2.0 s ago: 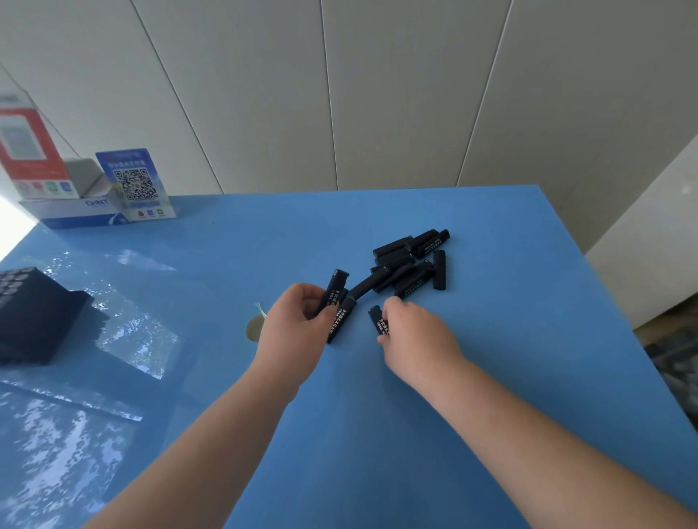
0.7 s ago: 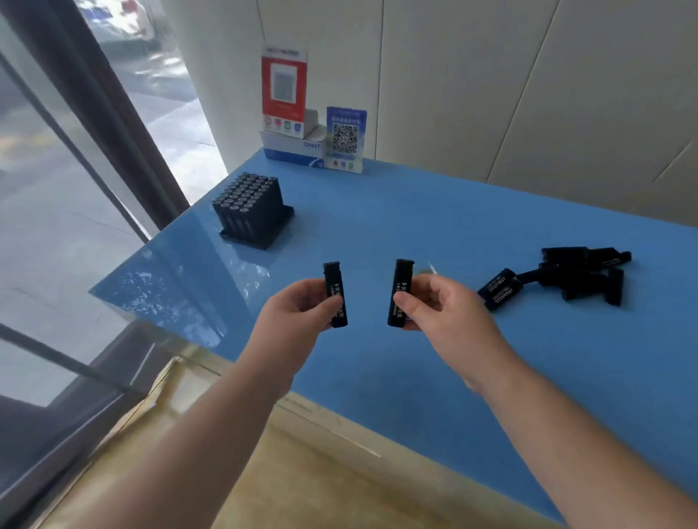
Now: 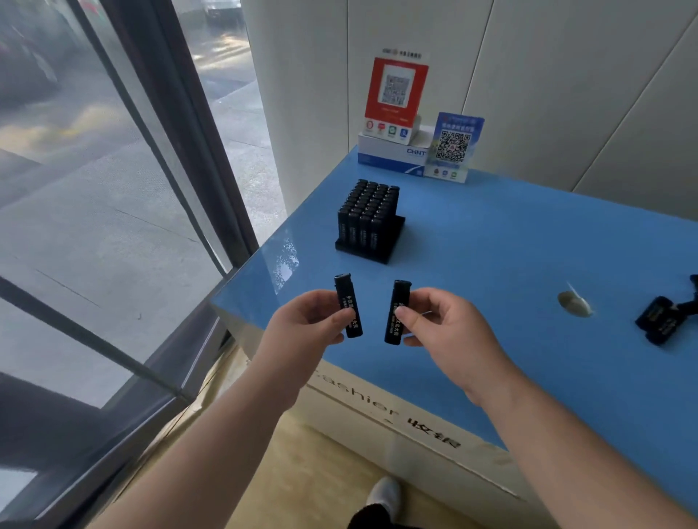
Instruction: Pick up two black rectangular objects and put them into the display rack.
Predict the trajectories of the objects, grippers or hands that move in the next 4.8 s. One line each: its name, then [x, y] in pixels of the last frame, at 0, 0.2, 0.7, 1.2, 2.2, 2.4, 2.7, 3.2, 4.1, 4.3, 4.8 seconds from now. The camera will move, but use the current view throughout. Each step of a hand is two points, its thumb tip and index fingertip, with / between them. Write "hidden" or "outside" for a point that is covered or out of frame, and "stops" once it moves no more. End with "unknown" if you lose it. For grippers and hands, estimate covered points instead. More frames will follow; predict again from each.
black lighter: [348, 305] [334, 267] [329, 221] [340, 229] [342, 229] [345, 225] hidden hidden hidden hidden hidden
black lighter: [397, 312] [384, 273] [367, 235] [363, 234] [355, 234] [361, 232] hidden hidden hidden hidden hidden
left hand: [350, 309]/[353, 298] [337, 272]/[339, 262] [331, 231]/[332, 224] [334, 238]/[341, 231] [338, 239]/[327, 231] [338, 229]/[330, 212] [367, 229]/[379, 201] [505, 347]/[530, 312] outside outside [694, 315]/[681, 313]
right hand: [399, 308]/[395, 305] [386, 271]/[384, 265] [368, 239]/[369, 230] [365, 238]/[365, 228] [357, 242]/[353, 235] [366, 253]/[368, 237] [424, 277]/[445, 265] [583, 436]/[637, 427] outside outside outside

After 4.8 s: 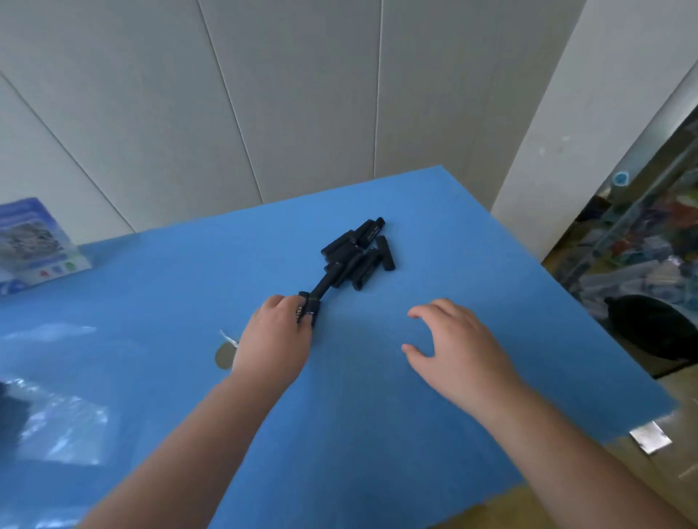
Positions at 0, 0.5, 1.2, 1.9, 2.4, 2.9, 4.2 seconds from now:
black lighter: [301, 305] [296, 311] [290, 326] [285, 355] [161, 461] outside outside
black lighter: [312, 311] [312, 311] [322, 315] [338, 332] [239, 409] outside outside
left hand: [303, 314]/[303, 311] [291, 315]/[286, 305] [290, 333]/[294, 327] [284, 351]/[289, 340] [148, 447]/[151, 437] outside outside
right hand: [404, 343]/[410, 313] [371, 334]/[367, 312] [314, 326]/[318, 329] [335, 339]/[337, 331] [221, 409]/[216, 405] outside outside

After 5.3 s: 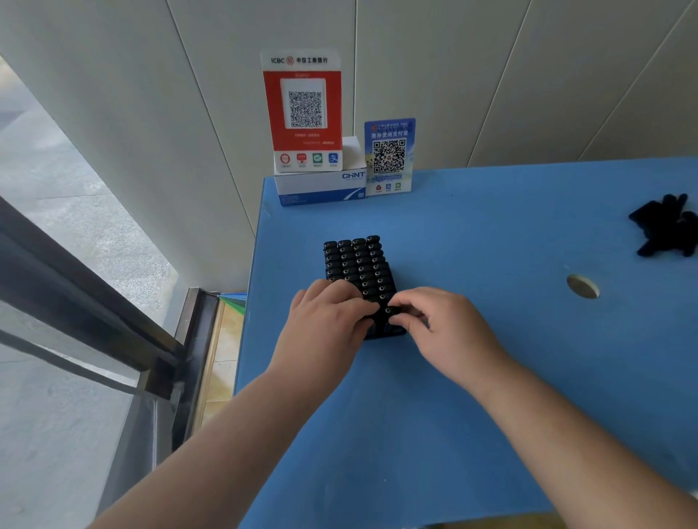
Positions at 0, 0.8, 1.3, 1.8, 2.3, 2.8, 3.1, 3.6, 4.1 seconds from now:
black lighter: [648, 242] [648, 242] [648, 242] [648, 242] [648, 242] [648, 242] [648, 242] [687, 236] outside
left hand: [365, 323]/[372, 307] [471, 349]/[471, 310] [666, 414]/[664, 358] outside outside outside [657, 248]/[640, 232] outside outside
right hand: [392, 317]/[386, 310] [570, 376]/[583, 348] outside outside outside outside outside outside outside

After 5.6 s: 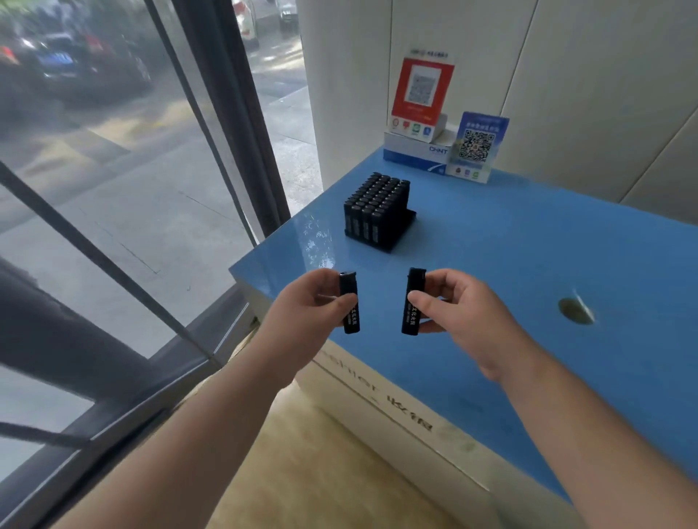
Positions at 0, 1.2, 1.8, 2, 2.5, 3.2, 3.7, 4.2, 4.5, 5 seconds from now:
black lighter: [349, 302] [416, 166] [414, 186] [418, 187] [416, 190] [411, 182] [411, 182] hidden hidden hidden
black lighter: [413, 301] [410, 191] [413, 197] [419, 194] [418, 192] [410, 186] [405, 184] hidden hidden hidden
left hand: [352, 298]/[357, 287] [416, 163]/[421, 158] [412, 187]/[414, 186] [415, 188]/[418, 186] [415, 192]/[418, 191] [403, 178]/[419, 176] [395, 174]/[411, 165] [444, 229]/[470, 209] [527, 320]/[568, 290] outside
right hand: [414, 296]/[413, 292] [416, 194]/[419, 196] [419, 210]/[420, 204] [427, 206]/[428, 201] [425, 206]/[428, 200] [415, 203]/[415, 193] [422, 219]/[434, 212] [505, 303]/[538, 297] [620, 425]/outside outside

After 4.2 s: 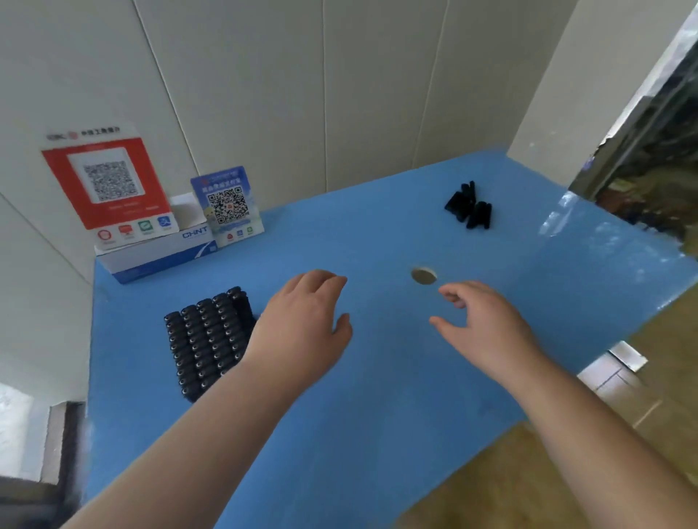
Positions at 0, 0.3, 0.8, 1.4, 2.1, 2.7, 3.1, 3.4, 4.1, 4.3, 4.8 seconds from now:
black lighter: [476, 216] [476, 216] [476, 216] [476, 216] [476, 216] [495, 206] [505, 205] [500, 208] [511, 226] [500, 254] [473, 459]
black lighter: [487, 216] [487, 216] [487, 216] [487, 216] [487, 216] [487, 216] [494, 216] [525, 210] [534, 210] [522, 234] [509, 382]
left hand: [345, 312]/[339, 274] [482, 322]/[470, 278] [611, 314]/[591, 277] [574, 241]/[560, 218] [478, 218]/[469, 215] [495, 212]/[504, 210] [505, 207]/[510, 204] [499, 211]/[502, 206] [515, 230]/[506, 218] [499, 255]/[497, 243] [460, 450]/[453, 433]
right hand: [434, 321]/[440, 295] [564, 328]/[576, 294] outside [640, 251]/[640, 229] [544, 219]/[535, 206] [514, 212]/[500, 202] [499, 214]/[496, 212] [527, 213]/[529, 211] [534, 202]/[517, 209] [518, 227]/[506, 232] [490, 373]/[489, 371]

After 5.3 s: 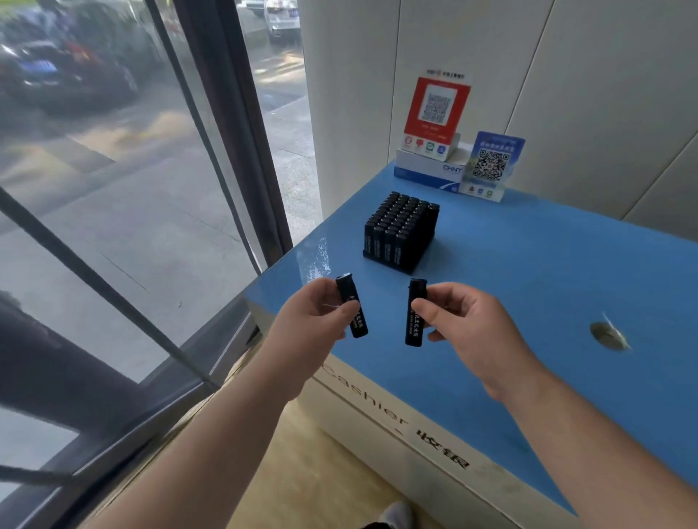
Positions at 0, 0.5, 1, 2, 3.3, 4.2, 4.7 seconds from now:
black lighter: [352, 305] [351, 208] [419, 195] [428, 215] [422, 202] hidden hidden
black lighter: [416, 312] [407, 217] [436, 207] [442, 217] [418, 209] hidden hidden
left hand: [353, 302]/[356, 292] [352, 209]/[356, 196] [422, 188]/[426, 184] [437, 212]/[430, 214] [403, 201]/[411, 200] [575, 362]/[605, 333] outside
right hand: [417, 301]/[414, 297] [409, 215]/[409, 211] [448, 211]/[448, 206] [448, 227]/[452, 219] [430, 254]/[443, 243] [694, 499]/outside outside

